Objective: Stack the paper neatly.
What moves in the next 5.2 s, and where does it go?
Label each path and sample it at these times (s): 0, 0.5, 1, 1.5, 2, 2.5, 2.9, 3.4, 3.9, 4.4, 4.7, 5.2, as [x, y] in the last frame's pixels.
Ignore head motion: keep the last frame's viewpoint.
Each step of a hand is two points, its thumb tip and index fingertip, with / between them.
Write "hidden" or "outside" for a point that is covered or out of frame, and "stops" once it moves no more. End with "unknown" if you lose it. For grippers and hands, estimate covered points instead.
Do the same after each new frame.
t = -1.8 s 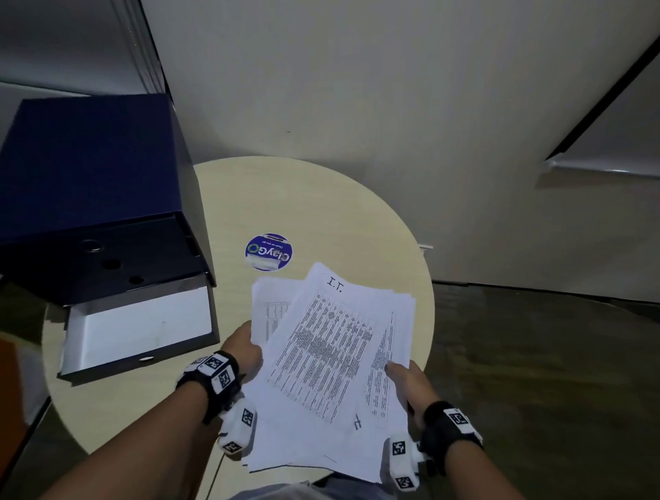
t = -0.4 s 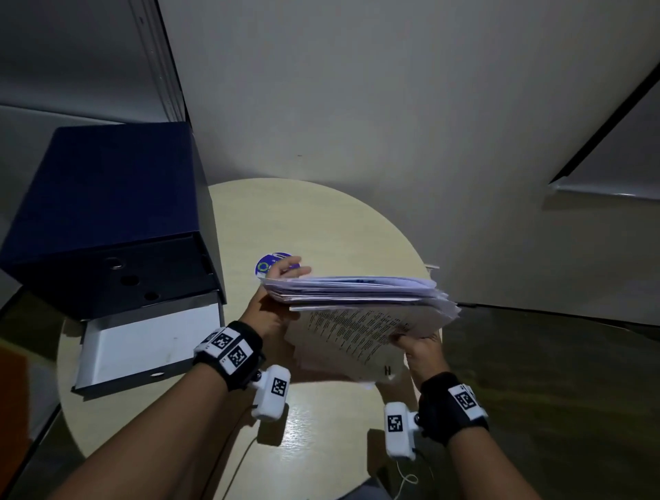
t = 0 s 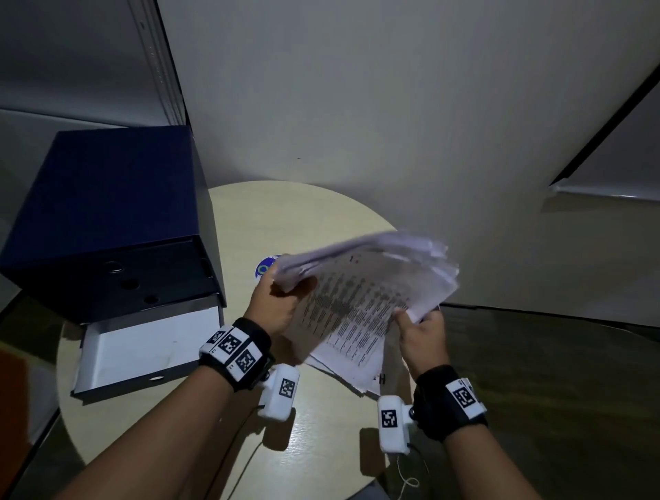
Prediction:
stack of printed white paper: [356, 307] [348, 298] [342, 291] [345, 284] [339, 302] [340, 304] [340, 310] [340, 295] [340, 311] [340, 310] [343, 327] [342, 330]
left hand: [312, 282]/[310, 269] [297, 298]/[284, 268] [302, 280]/[292, 254] [290, 273]/[286, 249] [291, 264]/[281, 244] [286, 245]/[294, 246] [255, 225]/[286, 261] [273, 205]/[274, 209] [274, 289]/[281, 268] [280, 314]/[271, 291] [279, 320]/[274, 303] [274, 292]/[277, 295]
right hand: [396, 310]/[394, 309] [390, 309]/[399, 293] [378, 306]/[392, 287] [386, 301]/[388, 295] [398, 264]/[411, 257] [406, 257]/[405, 274] [386, 263]/[401, 260] [388, 272]/[380, 267] [408, 285]/[455, 249] [399, 336]/[404, 317] [398, 345]/[409, 331] [420, 313]/[421, 320]

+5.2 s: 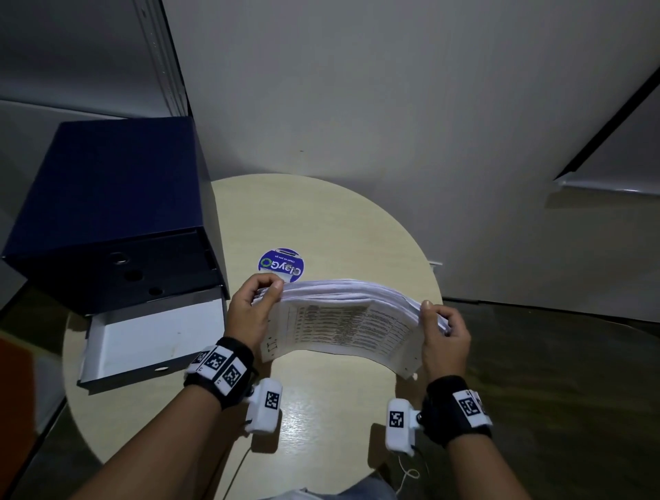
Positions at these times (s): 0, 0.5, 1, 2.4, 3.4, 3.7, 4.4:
stack of printed white paper: [346, 322] [345, 326] [351, 325] [340, 332] [333, 328] [338, 330] [334, 309]
left hand: [279, 283]/[281, 286] [272, 288]/[278, 291] [284, 352]/[261, 286] [261, 329]/[265, 319] [274, 333]/[263, 306] [272, 329]/[263, 317] [257, 276]/[251, 264]
right hand: [424, 305]/[425, 312] [425, 310]/[428, 311] [418, 342]/[442, 312] [409, 344]/[409, 329] [370, 306]/[383, 279] [279, 347]/[282, 294] [378, 267]/[380, 267]

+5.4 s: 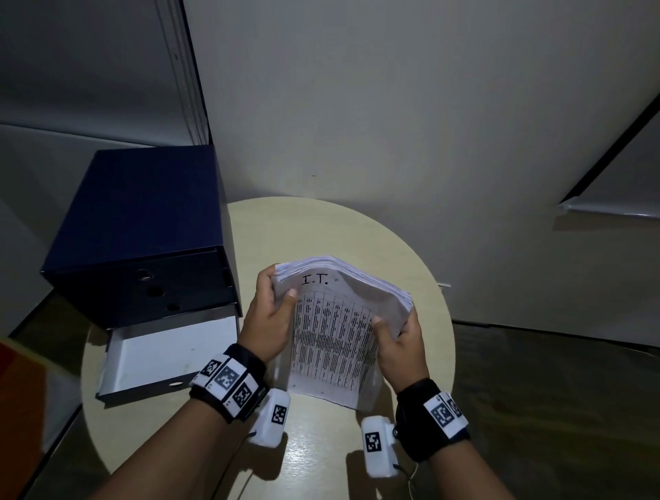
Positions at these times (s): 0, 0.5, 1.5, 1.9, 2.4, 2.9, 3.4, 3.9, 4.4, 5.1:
stack of printed white paper: [337, 330] [331, 322] [338, 312] [337, 312] [338, 309] [340, 308] [333, 310] [351, 318] [347, 317] [342, 342]
left hand: [295, 288]/[288, 266] [290, 291]/[280, 261] [298, 304]/[283, 278] [281, 262]/[286, 259] [297, 279]/[288, 256] [296, 274]/[289, 267] [289, 299]/[282, 282] [308, 301]/[320, 278] [274, 299]/[266, 288] [272, 309]/[271, 313]
right hand: [370, 312]/[386, 293] [380, 319]/[385, 296] [371, 309]/[392, 289] [397, 276]/[396, 279] [388, 283]/[397, 272] [386, 289]/[390, 278] [368, 315]/[376, 296] [359, 285]/[366, 283] [417, 318]/[413, 307] [415, 330]/[417, 331]

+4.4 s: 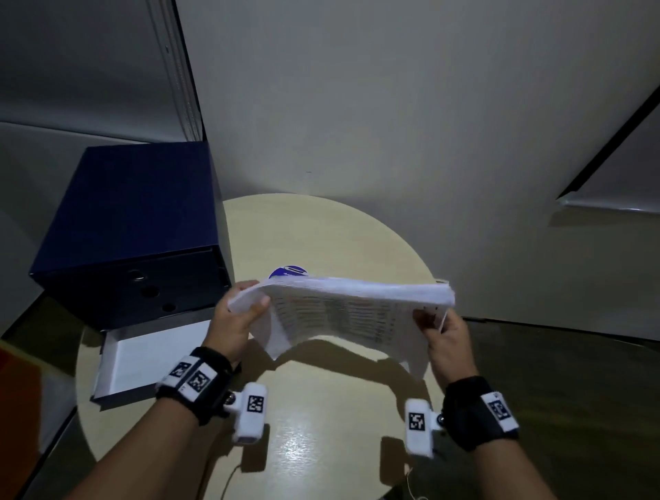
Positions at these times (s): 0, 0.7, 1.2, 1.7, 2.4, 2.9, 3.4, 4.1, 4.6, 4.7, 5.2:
stack of printed white paper: [345, 316] [341, 342] [340, 343] [338, 347] [339, 347] [346, 298] [348, 308] [351, 309] [344, 312] [337, 319] [345, 308]
left hand: [270, 299]/[262, 288] [269, 309]/[268, 313] [267, 307]/[268, 309] [262, 341]/[263, 335] [257, 341]/[247, 310] [314, 274]/[318, 264] [301, 299]/[290, 280] [299, 307]/[302, 274] [300, 303]/[306, 279] [297, 297]/[301, 275] [298, 286]/[286, 267]
right hand: [415, 317]/[412, 305] [413, 329]/[416, 330] [411, 326]/[416, 327] [406, 353]/[410, 340] [411, 342]/[412, 329] [401, 263]/[434, 216] [386, 311]/[397, 290] [287, 332]/[300, 263] [333, 310]/[345, 252] [365, 293]/[389, 236] [387, 299]/[399, 283]

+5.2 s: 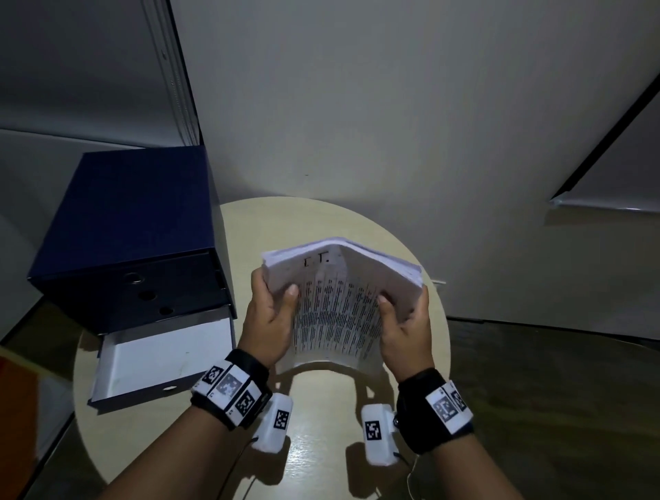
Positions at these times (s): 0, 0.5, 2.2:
stack of printed white paper: [340, 307] [336, 325] [331, 325]
left hand: [294, 286]/[282, 268] [291, 307]/[289, 280] [287, 325]/[281, 310]
right hand: [381, 298]/[393, 282] [377, 318]/[397, 296] [372, 333]/[377, 318]

